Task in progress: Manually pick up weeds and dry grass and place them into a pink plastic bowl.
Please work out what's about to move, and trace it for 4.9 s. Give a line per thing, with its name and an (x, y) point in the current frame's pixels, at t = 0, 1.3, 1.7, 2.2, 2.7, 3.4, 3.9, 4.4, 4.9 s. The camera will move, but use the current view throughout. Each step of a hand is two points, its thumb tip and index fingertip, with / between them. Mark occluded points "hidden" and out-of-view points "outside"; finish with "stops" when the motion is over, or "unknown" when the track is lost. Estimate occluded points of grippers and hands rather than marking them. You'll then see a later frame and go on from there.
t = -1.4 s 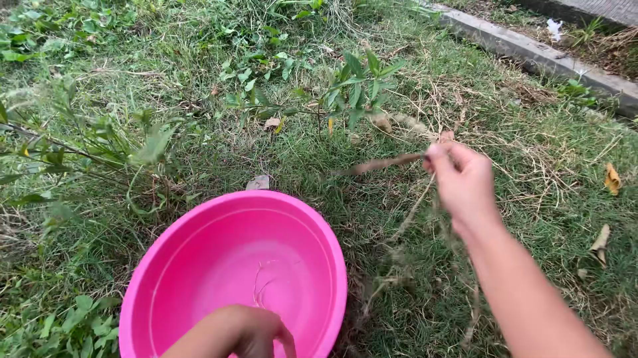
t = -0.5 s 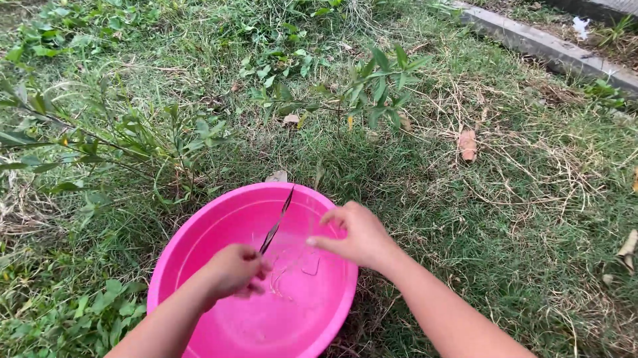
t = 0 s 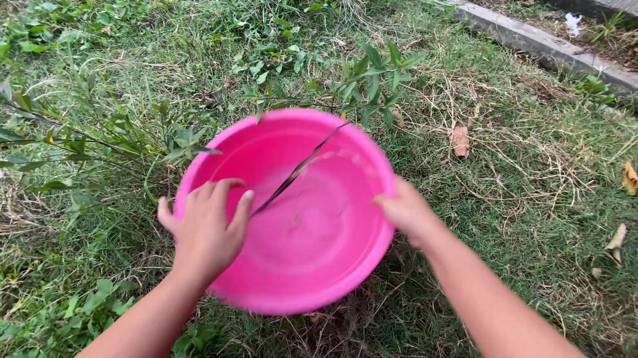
pink plastic bowl: (286, 211) (454, 149) stops
small tuft of grass: hidden hidden hidden hidden hidden (330, 233) (367, 211) (408, 125) hidden
left hand: (247, 199)/(236, 185) (300, 226)/(306, 206) (317, 230)/(315, 206) (338, 222)/(340, 225) (313, 192)/(311, 195) (310, 219)/(307, 210) (342, 222)/(343, 199) (323, 209)/(325, 191) (278, 223)/(280, 208)
right hand: (374, 198)/(367, 177) (318, 240)/(320, 204) (336, 238)/(339, 235) (380, 158)/(375, 166) (401, 157)/(417, 123) (339, 243)/(340, 236) (377, 213)/(377, 223) (389, 123)/(386, 127) (311, 208)/(309, 192)

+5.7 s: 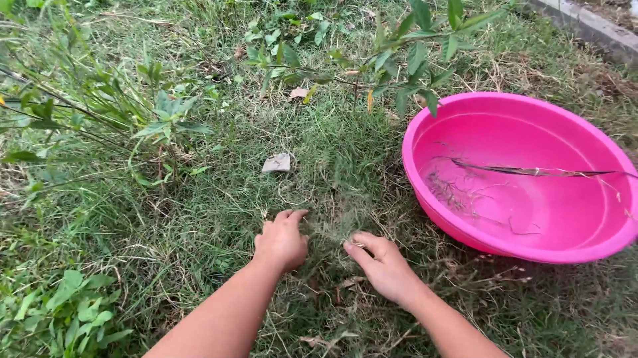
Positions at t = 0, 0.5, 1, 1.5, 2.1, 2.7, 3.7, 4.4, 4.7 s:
tuft of green and dry grass: (341, 227) (436, 105) hidden hidden hidden hidden hidden hidden hidden
green grass sprig: hidden hidden hidden hidden hidden (325, 203) (323, 169) hidden hidden
wisp of dry grass: hidden hidden hidden hidden hidden hidden hidden (400, 219) (471, 128)
left hand: (303, 240)/(304, 212) (309, 228)/(314, 228) (311, 224)/(315, 217) (314, 241)/(315, 225) (334, 249)/(349, 235) (324, 234)/(321, 234) (317, 179)/(323, 181) (354, 238)/(353, 219) (374, 237)/(384, 234)
right hand: (348, 248)/(348, 240) (433, 123)/(423, 130) (468, 162)/(480, 131) (350, 246)/(353, 246) (373, 275)/(375, 290) (446, 192)/(472, 152) (400, 184)/(398, 168) (404, 225)/(396, 224) (468, 141)/(456, 148)

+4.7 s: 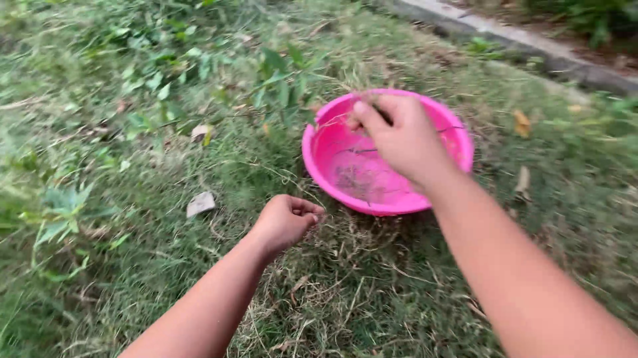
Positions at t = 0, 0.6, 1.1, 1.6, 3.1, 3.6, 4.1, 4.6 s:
clump of dry grass: hidden hidden hidden hidden (326, 277) (366, 294) (336, 258) hidden
left hand: (314, 219)/(322, 213) (339, 191)/(342, 184) (337, 178)/(345, 165) (289, 243)/(292, 229) (280, 278)/(282, 279) (284, 270)/(282, 270) (274, 253)/(273, 253) (283, 271)/(289, 268)
right hand: (354, 111)/(349, 119) (370, 180)/(367, 164) (368, 163)/(367, 162) (385, 228)/(397, 190) (328, 271)/(336, 267) (367, 299)/(365, 298) (333, 255)/(322, 260) (321, 233)/(319, 234)

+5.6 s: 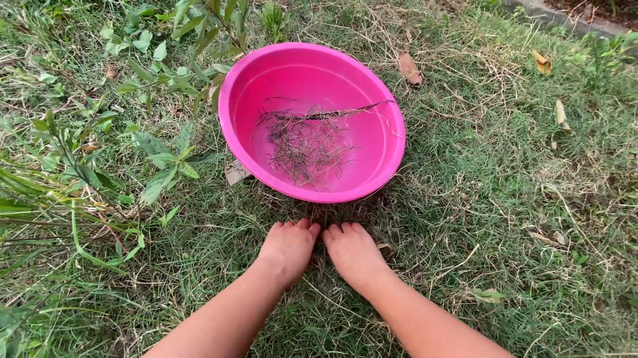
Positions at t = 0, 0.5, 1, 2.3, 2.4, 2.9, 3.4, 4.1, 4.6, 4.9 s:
clump of dry grass: hidden (346, 245) (380, 274) hidden hidden hidden hidden hidden hidden hidden
bunch of grass stems: hidden hidden hidden (281, 240) (294, 234) (338, 248) (391, 202) hidden hidden hidden
dry grass sprig: hidden hidden hidden hidden hidden hidden hidden (307, 173) (325, 146) (278, 109)
tangle of dry grass strands: hidden hidden hidden hidden hidden hidden hidden (375, 247) (400, 288) (402, 202)
left hand: (303, 247)/(309, 232) (307, 249)/(307, 247) (318, 240)/(317, 238) (271, 229)/(264, 193) (260, 222)/(259, 201) (295, 232)/(298, 212) (306, 220)/(311, 221) (340, 189)/(353, 209) (349, 176)/(352, 199) (306, 124)/(317, 138)
right hand: (338, 247)/(333, 236) (356, 247)/(355, 242) (397, 289)/(388, 289) (285, 255)/(296, 209) (308, 249)/(323, 243) (353, 264)/(358, 290) (376, 224)/(394, 247) (390, 256)/(388, 249) (413, 280)/(407, 290) (406, 207)/(406, 230)

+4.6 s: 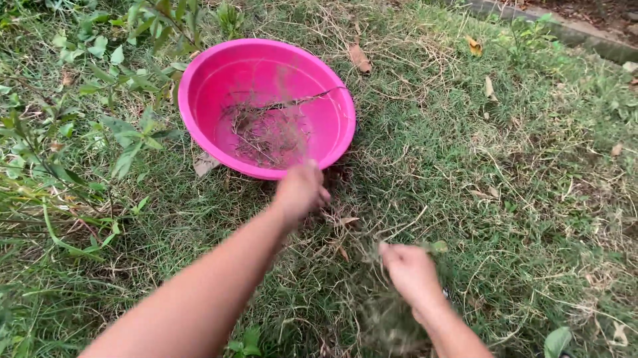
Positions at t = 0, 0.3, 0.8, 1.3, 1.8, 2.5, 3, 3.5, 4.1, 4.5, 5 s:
pink plastic bowl: (267, 109) (267, 109) (267, 109) (267, 109) (267, 109) (267, 109) (266, 126) (339, 160) (374, 143) (368, 142) (368, 142)
dry grass sprig: (293, 134) (243, 99) (256, 108) hidden hidden hidden hidden hidden hidden hidden hidden
tangle of dry grass strands: (374, 261) (365, 176) (328, 58) hidden hidden hidden hidden hidden hidden hidden hidden
clump of dry grass: hidden hidden hidden hidden hidden hidden (384, 221) (366, 151) hidden hidden hidden
left hand: (318, 160)/(323, 183) (271, 112)/(283, 125) (258, 128)/(272, 139) (272, 157)/(266, 157) (314, 237)/(331, 213) (289, 148)/(296, 147) (295, 207)/(300, 193) (329, 242)/(331, 227) (206, 192)/(204, 187) (221, 217)/(221, 210) (231, 249)/(245, 237)
right hand: (385, 252)/(381, 262) (369, 180)/(370, 201) outside/(352, 17) (322, 232)/(350, 233) (329, 237)/(340, 258) (341, 137)/(356, 128) (401, 204)/(402, 203) (361, 147)/(365, 133) (312, 190)/(325, 180) (257, 259)/(260, 237) (243, 264)/(252, 269)

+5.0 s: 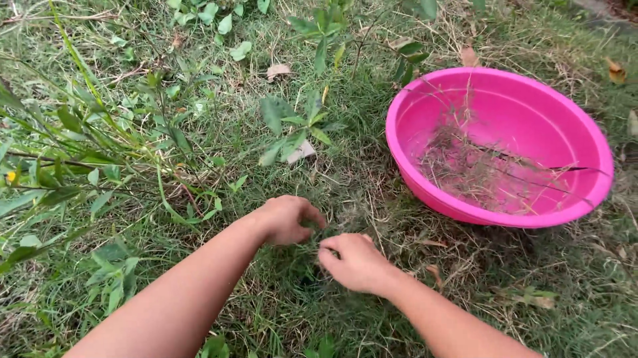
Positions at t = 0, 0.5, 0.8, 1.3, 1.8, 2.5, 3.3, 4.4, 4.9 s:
wisp of dry grass: (329, 249) (392, 220) (474, 78) hidden hidden hidden hidden hidden hidden
left hand: (309, 237)/(322, 227) (312, 195)/(317, 192) (310, 160)/(310, 155) (296, 164)/(294, 160) (263, 235)/(263, 225) (287, 203)/(281, 193) (290, 201)/(299, 212) (260, 198)/(272, 209) (253, 128)/(266, 138)
right hand: (323, 255)/(329, 261) (403, 224)/(422, 236) (472, 59)/(459, 78) (491, 117)/(487, 99) (314, 233)/(299, 199) (307, 245)/(311, 241) (299, 198)/(298, 211) (286, 232)/(303, 245) (399, 105)/(388, 105)

